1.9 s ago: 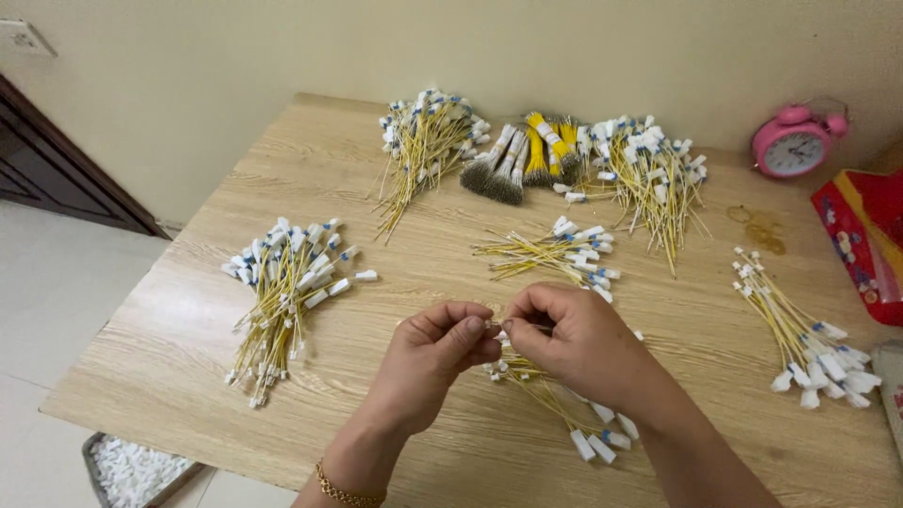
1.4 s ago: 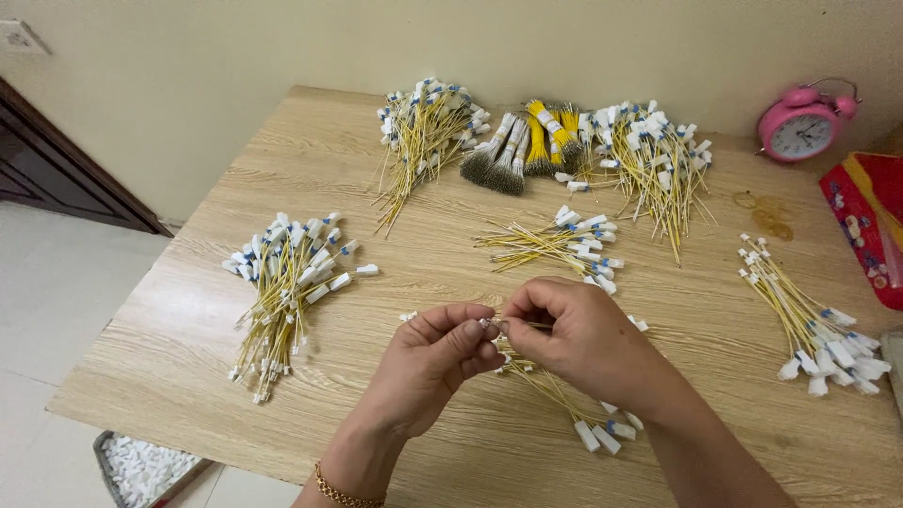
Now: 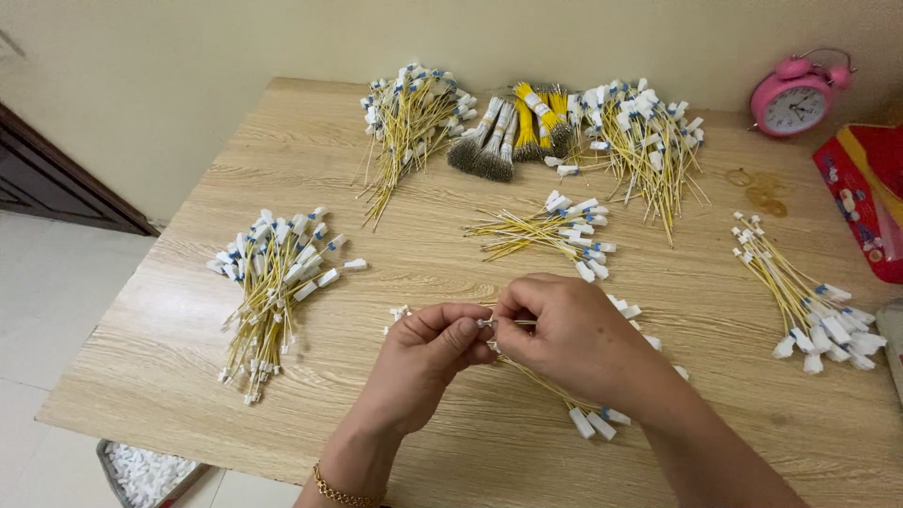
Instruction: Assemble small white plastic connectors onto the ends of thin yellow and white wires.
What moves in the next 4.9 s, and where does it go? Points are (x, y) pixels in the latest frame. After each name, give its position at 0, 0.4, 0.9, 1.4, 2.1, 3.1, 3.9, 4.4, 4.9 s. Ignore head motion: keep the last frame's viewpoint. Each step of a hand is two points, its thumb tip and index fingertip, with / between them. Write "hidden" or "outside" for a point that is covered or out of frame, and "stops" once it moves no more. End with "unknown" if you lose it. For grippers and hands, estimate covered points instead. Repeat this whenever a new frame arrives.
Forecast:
yellow and white wire pair with plug: (525, 323) (521, 323) (490, 318) hidden hidden hidden hidden hidden hidden
yellow and white wire pair with plug: hidden hidden hidden hidden (549, 173) (482, 316) (491, 316) (443, 315) (446, 311)
left hand: (472, 326)/(485, 319) (481, 328)/(493, 320) (468, 319)/(482, 311) (488, 333)/(498, 324) (478, 318)/(477, 288) (481, 342)/(475, 306) (432, 331)/(438, 337) (433, 328)/(440, 328) (430, 326)/(434, 314)
right hand: (503, 333)/(508, 340) (503, 334)/(508, 340) (499, 322)/(500, 334) (532, 270)/(532, 287) (564, 150)/(562, 155) (535, 290)/(520, 292) (525, 280)/(521, 256) (450, 321)/(445, 327) (457, 319)/(449, 324)

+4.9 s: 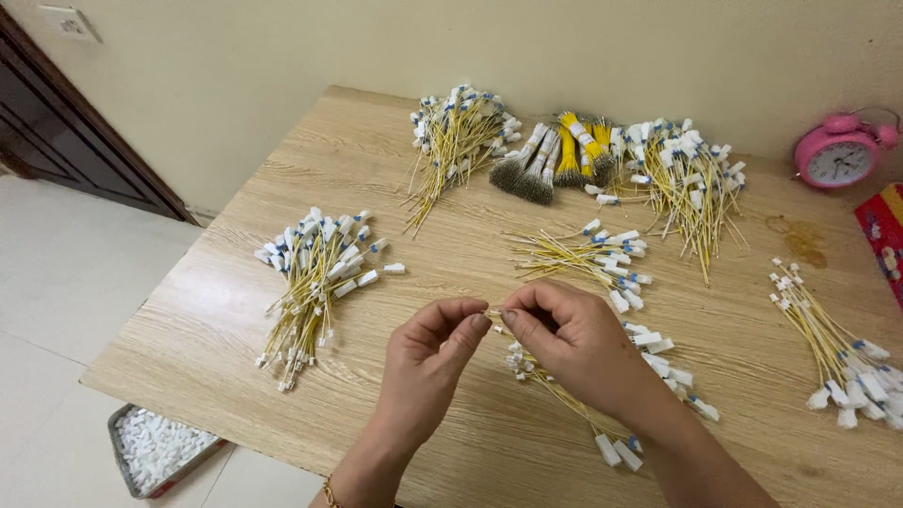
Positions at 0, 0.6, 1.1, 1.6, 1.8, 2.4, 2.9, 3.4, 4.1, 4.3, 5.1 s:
yellow and white wire pair with plug: (499, 312) (494, 314) (508, 307) (505, 306) (507, 324) (544, 329) (541, 326) hidden hidden hidden hidden
yellow and white wire pair with plug: hidden hidden hidden hidden hidden hidden hidden hidden (574, 195) (548, 283) (513, 332)
left hand: (482, 325)/(486, 315) (460, 314)/(474, 316) (450, 317)/(449, 316) (488, 328)/(484, 314) (484, 333)/(489, 317) (481, 332)/(487, 316) (497, 336)/(500, 325) (517, 340)/(519, 323) (514, 306)/(501, 258) (545, 311)/(537, 269) (491, 340)/(493, 337)
right hand: (512, 321)/(503, 325) (511, 323)/(507, 326) (523, 320)/(520, 331) (519, 329)/(519, 335) (521, 334)/(519, 339) (519, 334)/(519, 340) (517, 332)/(517, 339) (647, 219)/(639, 222) (596, 210)/(592, 217) (576, 300)/(563, 295) (501, 342)/(487, 327)

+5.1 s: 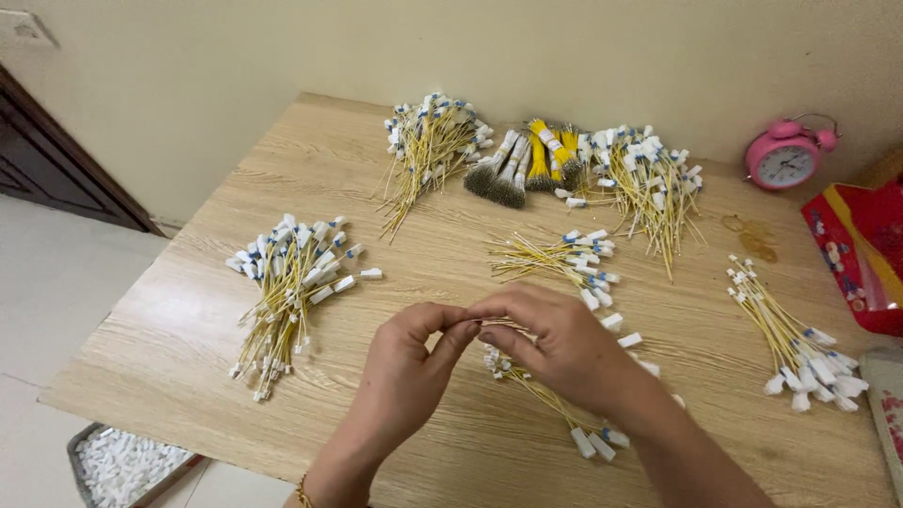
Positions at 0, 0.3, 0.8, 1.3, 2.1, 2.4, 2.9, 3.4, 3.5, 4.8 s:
yellow and white wire pair with plug: (494, 323) (475, 317) (485, 317) (489, 316) (498, 322) (487, 314) (486, 318) (486, 318) (486, 318) (530, 327)
left hand: (473, 332)/(475, 330) (469, 325)/(466, 322) (468, 330)/(475, 322) (467, 328)/(477, 319) (472, 326)/(480, 319) (471, 329)/(481, 318) (464, 325)/(472, 321) (467, 326)/(472, 325) (465, 326)/(473, 324) (394, 328)/(393, 316)
right hand: (482, 332)/(469, 319) (480, 325)/(479, 324) (497, 325)/(495, 330) (501, 332)/(495, 329) (499, 335)/(494, 334) (495, 324)/(491, 329) (497, 329)/(494, 330) (498, 330)/(496, 334) stops

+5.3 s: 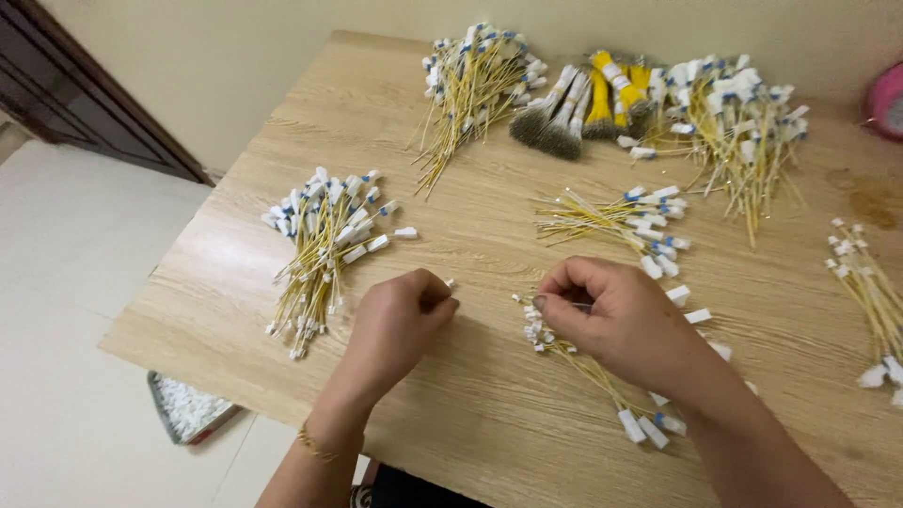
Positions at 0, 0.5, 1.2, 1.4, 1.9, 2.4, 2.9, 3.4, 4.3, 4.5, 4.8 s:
yellow and white wire pair with plug: hidden hidden hidden hidden hidden hidden (626, 204) (626, 298) (605, 245) (598, 247) (595, 246)
small white plastic connector: hidden (507, 295) (513, 303) (516, 305) (529, 299) hidden hidden hidden hidden hidden hidden
left hand: (450, 309)/(447, 302) (495, 296)/(504, 284) (500, 306)/(510, 292) (503, 310)/(510, 299) (519, 308)/(526, 299) (544, 319)/(543, 288) (559, 287)/(550, 245) (600, 308)/(596, 318) (571, 240)/(588, 241) (578, 248)/(581, 246) (579, 244)/(582, 248)
right hand: (546, 312)/(541, 316) (542, 315)/(539, 320) (544, 316)/(547, 322) (543, 322)/(556, 324) (543, 310)/(545, 316) (691, 230)/(679, 225) (685, 218)/(678, 209) (701, 323)/(680, 303) (629, 263)/(623, 262) (623, 261)/(620, 262) (612, 261)/(603, 260)

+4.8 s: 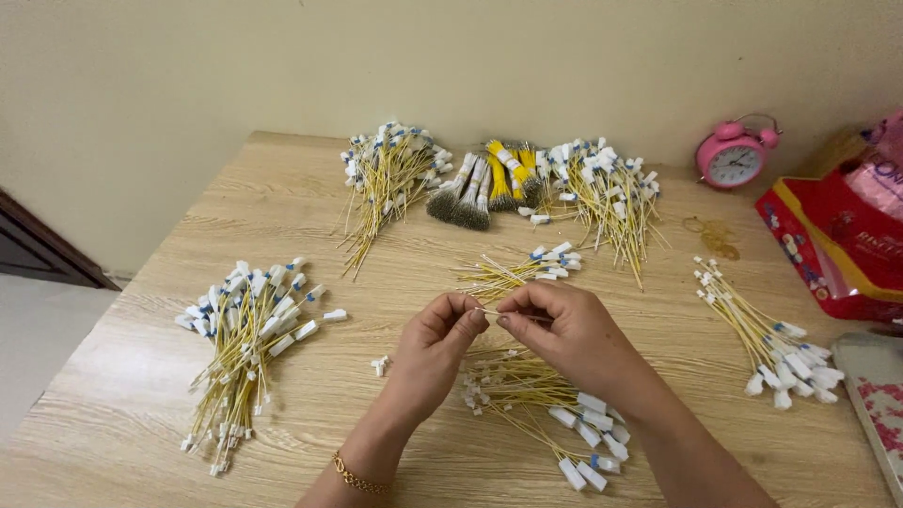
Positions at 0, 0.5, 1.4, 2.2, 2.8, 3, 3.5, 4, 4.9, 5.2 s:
yellow and white wire pair with plug: (494, 312) (493, 312) (494, 321) (507, 322) (512, 308) (514, 303) (543, 310) (544, 308) (540, 310) hidden
left hand: (481, 312)/(485, 315) (476, 312)/(480, 313) (481, 318)/(485, 322) (384, 362)/(377, 348) (482, 304)/(486, 298) (479, 293)/(493, 291) (492, 297)/(505, 301) (494, 296)/(509, 301) (497, 296)/(508, 302) (507, 297)/(510, 303)
right hand: (508, 324)/(502, 324) (508, 321)/(502, 325) (505, 330)/(503, 333) (503, 335)/(496, 335) (519, 322)/(515, 328) (527, 311)/(525, 320) (528, 316)/(525, 320) (526, 319)/(526, 321) (522, 313)/(525, 316) (547, 295)/(541, 314)

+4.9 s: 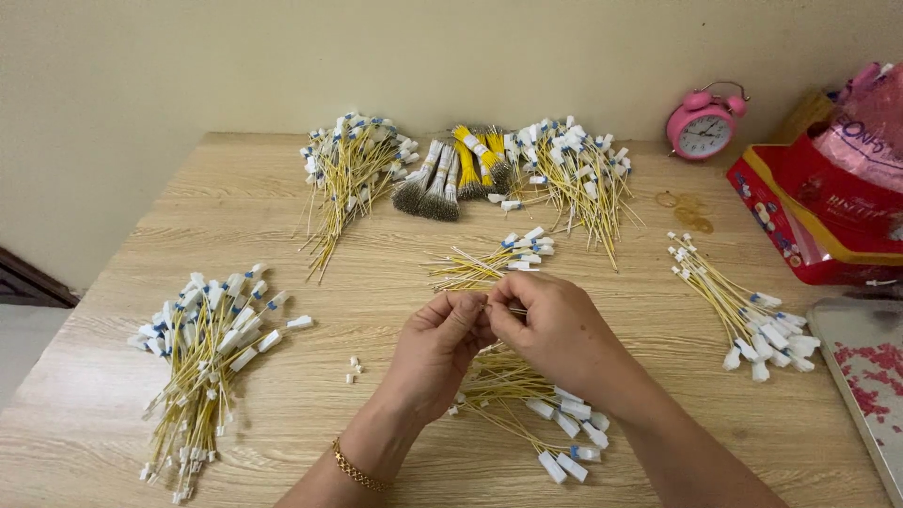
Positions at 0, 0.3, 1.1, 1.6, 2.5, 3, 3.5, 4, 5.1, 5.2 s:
yellow and white wire pair with plug: hidden hidden hidden (488, 261) (491, 298) (470, 305) (462, 298) (464, 305) (456, 320) (457, 323)
left hand: (470, 297)/(482, 302) (479, 298)/(485, 303) (472, 327)/(481, 320) (463, 316)/(471, 300) (462, 315)/(468, 317) (455, 310)/(467, 310) (448, 314)/(455, 304) (447, 315)/(459, 305) (333, 373)/(336, 353) (339, 392)/(339, 371)
right hand: (494, 314)/(498, 317) (520, 294)/(516, 313) (541, 285)/(545, 271) (545, 273)/(541, 256) (549, 296)/(543, 261) (475, 312)/(468, 308) (480, 308)/(472, 305) (472, 316)/(467, 312) (470, 329)/(466, 329) (473, 329)/(468, 333)

